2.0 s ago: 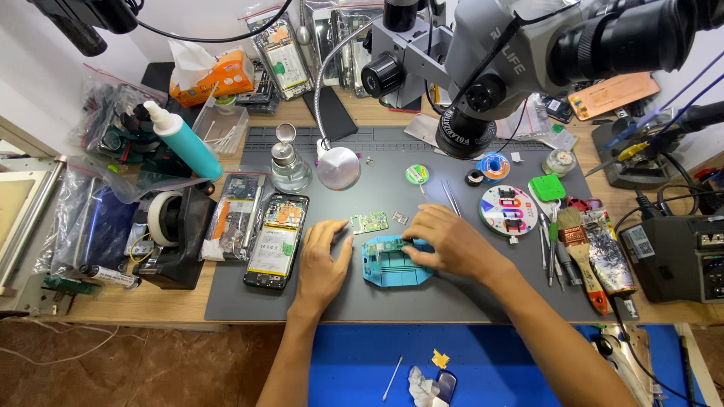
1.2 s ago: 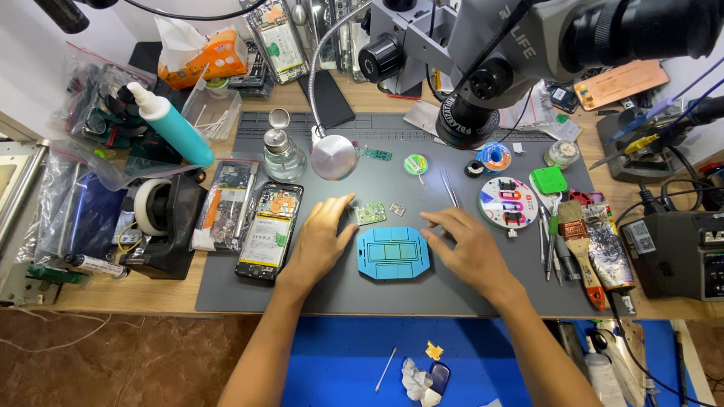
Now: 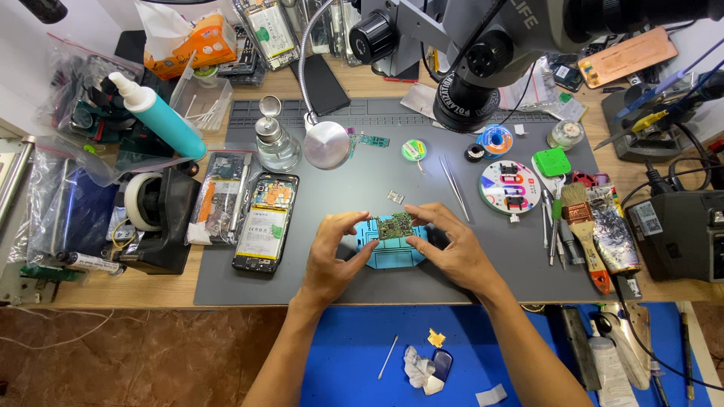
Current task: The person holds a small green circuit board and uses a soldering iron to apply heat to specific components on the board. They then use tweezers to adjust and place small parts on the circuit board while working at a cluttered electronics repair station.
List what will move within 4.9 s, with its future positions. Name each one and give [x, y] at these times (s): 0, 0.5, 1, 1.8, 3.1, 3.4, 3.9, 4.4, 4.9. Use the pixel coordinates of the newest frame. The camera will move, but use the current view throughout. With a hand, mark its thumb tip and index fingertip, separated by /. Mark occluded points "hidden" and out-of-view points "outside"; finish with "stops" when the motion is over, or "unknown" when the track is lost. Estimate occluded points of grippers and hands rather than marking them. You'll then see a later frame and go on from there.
small green circuit board: [395, 226] [396, 224] [376, 221] [388, 222] [392, 225] [408, 228] [408, 224] [414, 225] [416, 227]
left hand: [376, 243]/[366, 208] [382, 244]/[376, 211] [394, 243]/[388, 208] [386, 242]/[371, 204] [386, 243]/[373, 208] [405, 246]/[403, 211] [421, 242]/[401, 213] [424, 242]/[407, 216] [422, 244]/[410, 218]
right hand: [406, 240]/[406, 208] [408, 237]/[404, 204] [402, 244]/[405, 207] [413, 241]/[411, 209] [412, 237]/[412, 207] [423, 240]/[417, 212] [442, 235]/[441, 213] [435, 234]/[435, 214] [436, 234]/[439, 219]

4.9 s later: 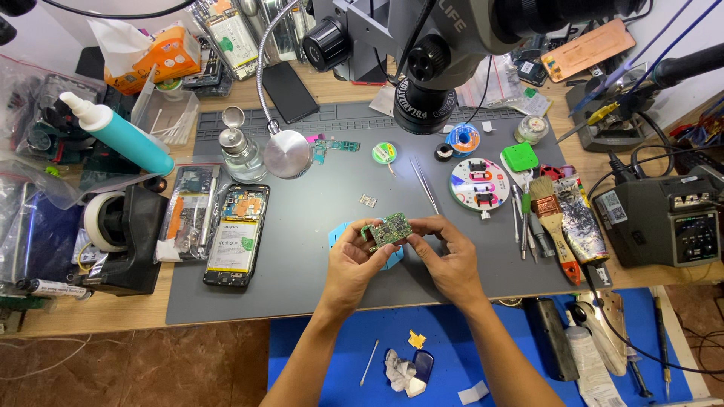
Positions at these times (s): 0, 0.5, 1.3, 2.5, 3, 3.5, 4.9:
small green circuit board: [388, 231] [396, 225] [408, 220] [494, 185] outside outside outside
left hand: [395, 247]/[382, 222] [373, 225]/[386, 222] [393, 222]/[402, 216] [482, 193]/[488, 173] outside outside outside
right hand: [409, 236]/[410, 221] [418, 227]/[411, 213] [437, 221]/[425, 196] [544, 205]/[532, 186] unknown

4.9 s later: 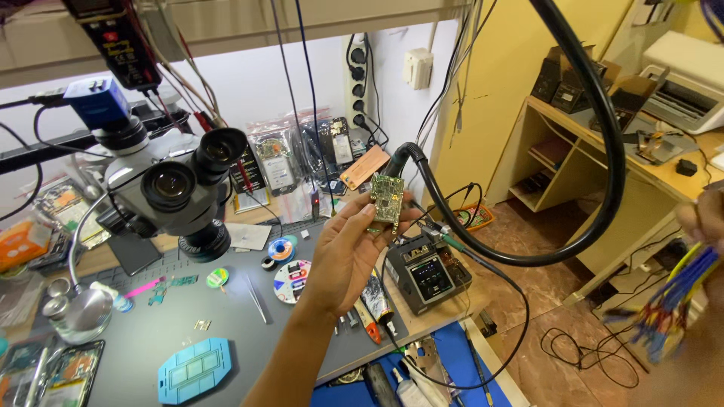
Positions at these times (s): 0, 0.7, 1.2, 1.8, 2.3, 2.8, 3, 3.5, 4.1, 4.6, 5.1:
small green circuit board: [387, 200] [333, 286] [329, 296] [333, 287] [329, 282] [328, 283] [328, 279] stops
blue and yellow power cable bundle: hidden [435, 187] [433, 187] [423, 181] [418, 179] [415, 178] [413, 179] [409, 177] [407, 179] [410, 158] [411, 160]
left hand: [372, 210]/[394, 192] [327, 296]/[337, 276] [336, 306]/[333, 285] [352, 292]/[339, 278] [343, 285]/[332, 276] [340, 284]/[332, 273] [332, 283]/[335, 269] [330, 287]/[337, 266] [336, 283]/[336, 264] [336, 277]/[331, 259] [338, 279]/[335, 267]

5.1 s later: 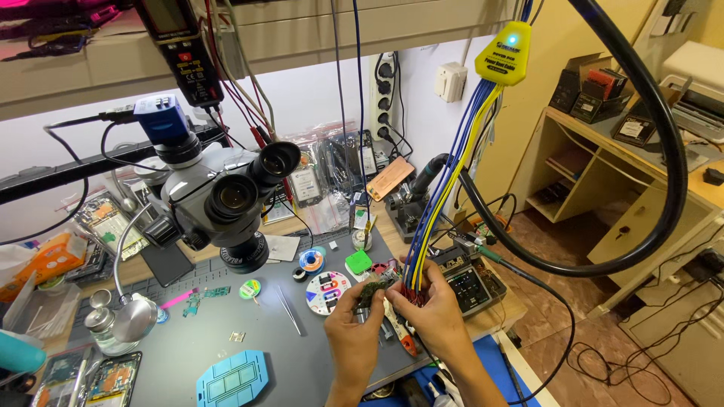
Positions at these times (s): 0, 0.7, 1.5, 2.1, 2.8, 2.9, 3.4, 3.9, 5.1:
small green circuit board: [372, 292] [366, 300] [356, 295] [379, 302] [350, 281] [347, 280] [341, 278] [350, 278] [366, 243]
blue and yellow power cable bundle: [455, 175] [474, 188] [449, 210] [440, 222] [469, 163] stops
left hand: [380, 294]/[375, 282] [373, 297]/[368, 283] [355, 287]/[346, 272] [377, 299]/[374, 278] [364, 307]/[352, 256] [362, 306]/[348, 256] [349, 294]/[336, 258] [323, 271]/[350, 271] [367, 259]/[363, 251]
right hand: [389, 291]/[400, 259] [430, 290]/[444, 263] [436, 287]/[442, 259] [405, 316]/[405, 303] [379, 311]/[375, 306] [380, 309]/[376, 304] [370, 325]/[369, 318] [322, 334]/[327, 328] [392, 250]/[388, 238]

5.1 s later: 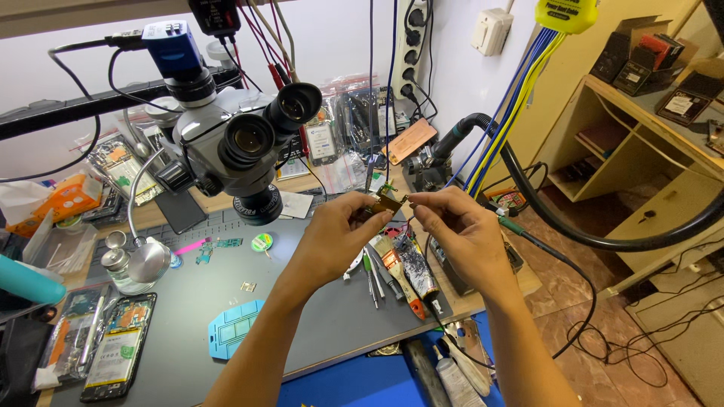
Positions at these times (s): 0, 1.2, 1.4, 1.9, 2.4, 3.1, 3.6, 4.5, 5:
small green circuit board: [388, 201] [383, 213] [383, 214] [372, 211] [369, 212] [380, 226] [381, 227] [379, 226] [376, 220]
left hand: [388, 217]/[383, 209] [387, 221]/[388, 221] [387, 222]/[389, 221] [380, 218]/[384, 216] [375, 219]/[381, 218] [380, 235]/[385, 234] [381, 236]/[385, 237] [383, 241]/[382, 227] [384, 230]/[383, 223]
right hand: [415, 210]/[411, 197] [409, 211]/[403, 211] [409, 210]/[402, 211] [409, 217]/[404, 193] [410, 222]/[405, 218] [392, 238]/[388, 241] [395, 240]/[390, 244] [388, 243]/[386, 238] [450, 214]/[429, 202]

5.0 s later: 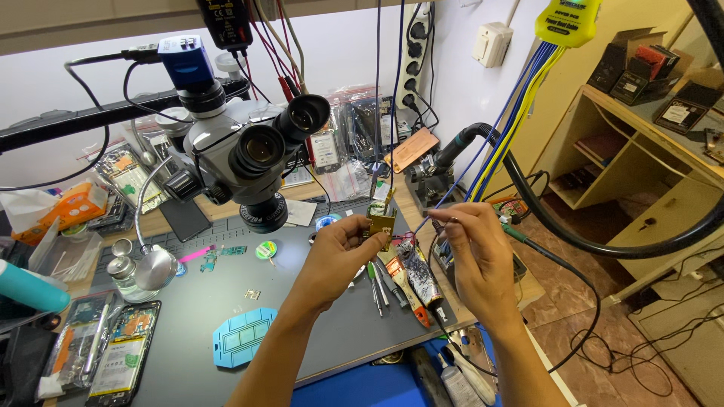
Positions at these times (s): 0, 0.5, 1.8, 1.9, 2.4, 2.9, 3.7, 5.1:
small green circuit board: [380, 226] [375, 233] [383, 228] [383, 232] [389, 242] stops
metal tweezers: [447, 220] [481, 235] [462, 213] [464, 215] [459, 224] stops
left hand: [388, 235]/[387, 229] [380, 223]/[382, 221] [391, 230]/[393, 216] [392, 234]/[393, 221] [398, 241]/[400, 230] stops
right hand: [454, 220]/[433, 208] [489, 225]/[510, 214] [437, 214]/[462, 204] [439, 215]/[464, 206] [436, 226]/[462, 218] [438, 224]/[463, 217] [435, 225]/[461, 218] [436, 232]/[454, 223]

